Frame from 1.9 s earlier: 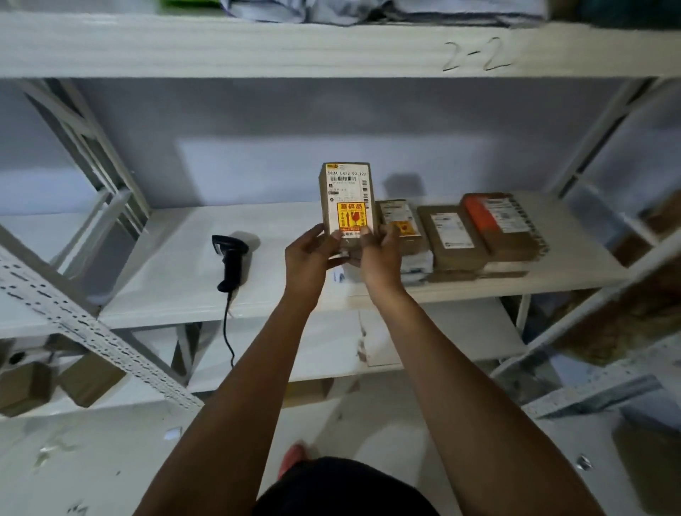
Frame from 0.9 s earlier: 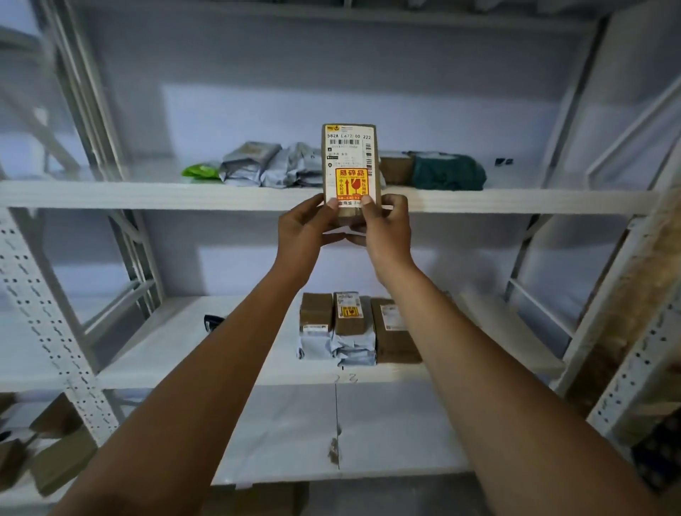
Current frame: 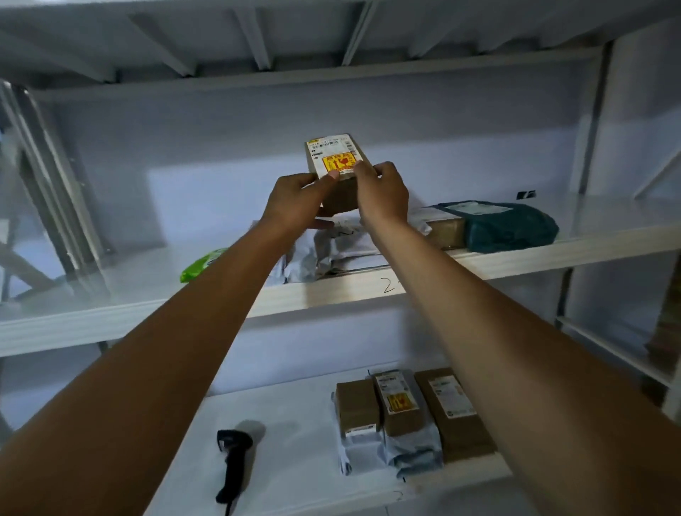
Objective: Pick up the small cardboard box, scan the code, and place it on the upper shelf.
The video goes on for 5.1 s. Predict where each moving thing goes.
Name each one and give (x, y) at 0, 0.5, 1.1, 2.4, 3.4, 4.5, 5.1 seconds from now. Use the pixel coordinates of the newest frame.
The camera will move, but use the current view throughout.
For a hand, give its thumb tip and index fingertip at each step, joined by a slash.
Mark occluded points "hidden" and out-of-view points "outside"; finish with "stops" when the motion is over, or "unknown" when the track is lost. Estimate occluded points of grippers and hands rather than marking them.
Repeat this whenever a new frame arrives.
small cardboard box with yellow fragile sticker: (337, 168) (428, 191) (430, 200) (433, 201) (431, 203) (458, 204) hidden
left hand: (337, 172)/(328, 179) (422, 170)/(413, 191) (423, 183)/(416, 217) (427, 191)/(418, 214) (418, 191)/(406, 199) (449, 266)/(440, 291) (400, 391)/(391, 399)
right hand: (360, 160)/(365, 171) (444, 165)/(448, 184) (442, 173)/(445, 201) (452, 178)/(457, 207) (454, 178)/(444, 183) (464, 253)/(462, 263) (415, 399)/(415, 397)

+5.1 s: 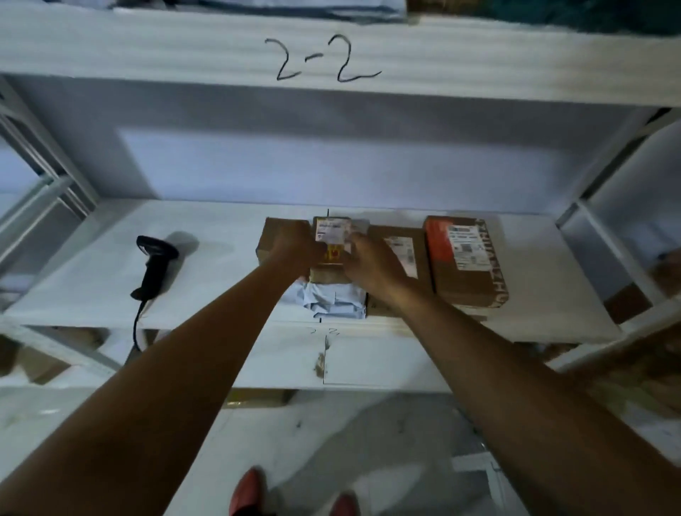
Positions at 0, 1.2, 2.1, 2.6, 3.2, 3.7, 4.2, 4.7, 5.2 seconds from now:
small cardboard box with yellow fragile sticker: (332, 247) (185, 227) (195, 249) (195, 249) (199, 252) stops
black corded barcode scanner: (154, 266) (154, 266) (154, 253) (139, 234) (113, 184) (111, 177) (119, 181) (125, 186) (128, 191)
left hand: (327, 244)/(315, 250) (171, 253)/(179, 252) (168, 258)/(156, 263) (150, 235)/(152, 238) (115, 180)/(125, 184) (111, 171)/(125, 177) (113, 172)/(136, 181) (124, 181)/(141, 186) (132, 189)/(146, 193)
right hand: (338, 257)/(341, 255) (188, 250)/(202, 255) (198, 260)/(211, 267) (201, 263)/(204, 269) (200, 261)/(211, 269) stops

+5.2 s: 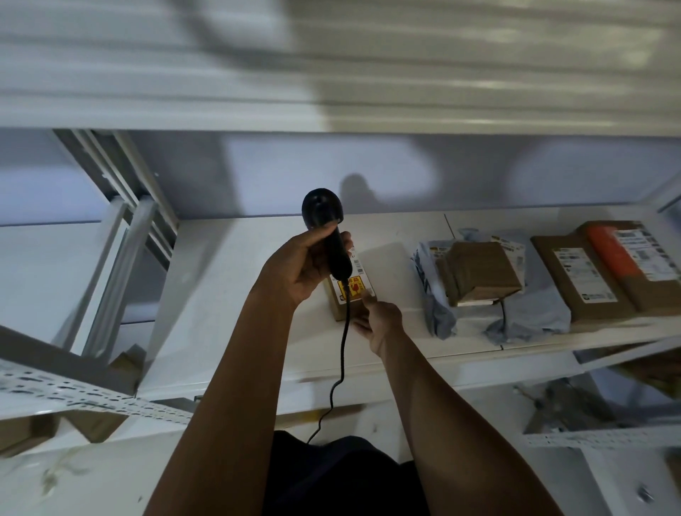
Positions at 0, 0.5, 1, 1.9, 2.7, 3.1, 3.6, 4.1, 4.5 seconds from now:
small cardboard box with yellow fragile sticker: (350, 285) (345, 279) (415, 252) outside hidden outside outside outside hidden
black corded barcode scanner: (327, 231) (289, 284) stops
left hand: (336, 229)/(339, 229) (313, 302)/(293, 301) (398, 269)/(380, 270) outside unknown
right hand: (359, 294)/(362, 303) (362, 294)/(359, 301) (424, 286)/(417, 276) outside unknown

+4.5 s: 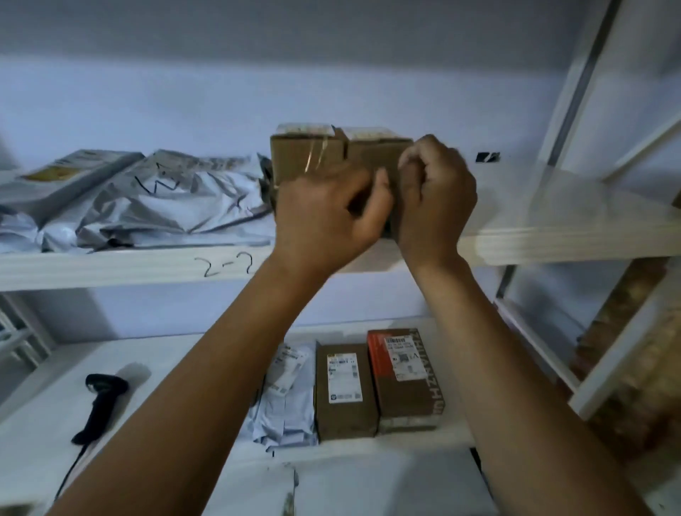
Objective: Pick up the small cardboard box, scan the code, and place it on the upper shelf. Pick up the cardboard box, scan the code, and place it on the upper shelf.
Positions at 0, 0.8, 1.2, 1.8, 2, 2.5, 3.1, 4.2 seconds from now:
larger brown cardboard box with white label: (346, 388) (344, 386) (344, 382) (332, 352) (297, 346) (157, 359) (155, 380) (155, 388)
black corded barcode scanner: (101, 405) (101, 405) (101, 405) (101, 405) (101, 405) (101, 405) (101, 405) (76, 360)
left hand: (370, 166)/(358, 205) (340, 407)/(327, 407) (329, 403)/(321, 403) (315, 382)/(305, 374) (278, 380)/(270, 369) (108, 393)/(101, 385) (110, 384)/(115, 385) (81, 352)/(88, 362)
right hand: (417, 156)/(404, 168) (374, 417)/(376, 413) (369, 419)/(370, 423) (359, 402)/(374, 381) (318, 392)/(333, 372) (150, 394)/(178, 383) (154, 389)/(165, 392) (147, 408)/(161, 408)

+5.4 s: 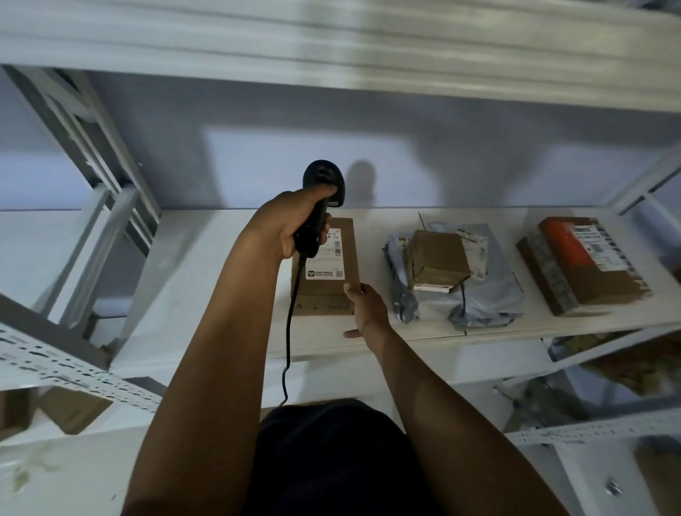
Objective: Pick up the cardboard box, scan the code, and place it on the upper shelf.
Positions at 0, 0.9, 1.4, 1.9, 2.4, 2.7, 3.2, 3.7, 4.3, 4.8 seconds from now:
larger brown cardboard box with white label: (327, 265) (326, 265) (324, 265) (327, 266) (327, 267) (326, 266) (325, 264) (325, 263) (325, 263) (323, 226)
black corded barcode scanner: (318, 205) (316, 211) (312, 207) (317, 219) (318, 224) (321, 214) (249, 232) (245, 270) (250, 282) (250, 282)
left hand: (336, 191)/(331, 206) (332, 197)/(329, 211) (329, 193)/(325, 206) (333, 207)/(331, 217) (338, 212)/(334, 223) (340, 198)/(337, 211) (275, 230)/(263, 236) (262, 296)/(245, 287) (303, 255)/(291, 260) (318, 243)/(299, 223)
right hand: (345, 284)/(348, 287) (346, 282)/(350, 289) (348, 283)/(350, 291) (346, 282)/(350, 292) (344, 283)/(348, 293) (343, 283)/(349, 292) (345, 284)/(349, 293) (348, 283)/(351, 288) (347, 283)/(359, 280) (342, 243)/(351, 246)

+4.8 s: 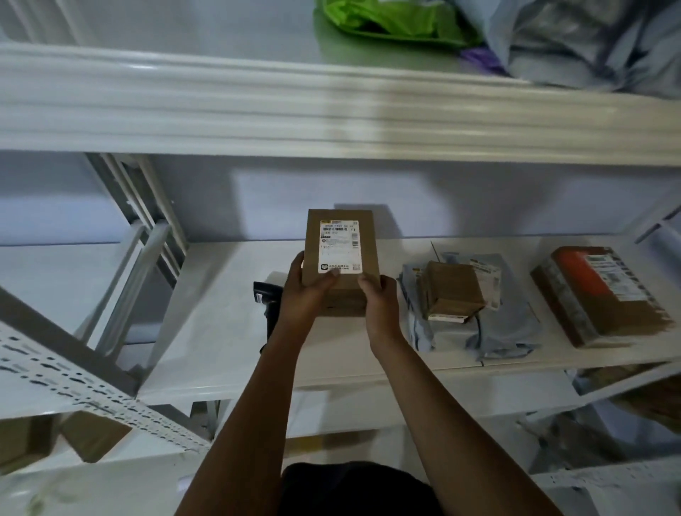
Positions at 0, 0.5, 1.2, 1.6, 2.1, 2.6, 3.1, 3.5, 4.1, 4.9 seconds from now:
larger brown cardboard box with white label: (340, 259) (404, 240) outside outside outside outside outside outside outside outside
left hand: (336, 274)/(317, 255) (405, 259)/(367, 230) outside outside outside outside outside outside outside outside
right hand: (359, 274)/(367, 277) (440, 270)/(443, 261) outside outside outside outside outside outside outside outside

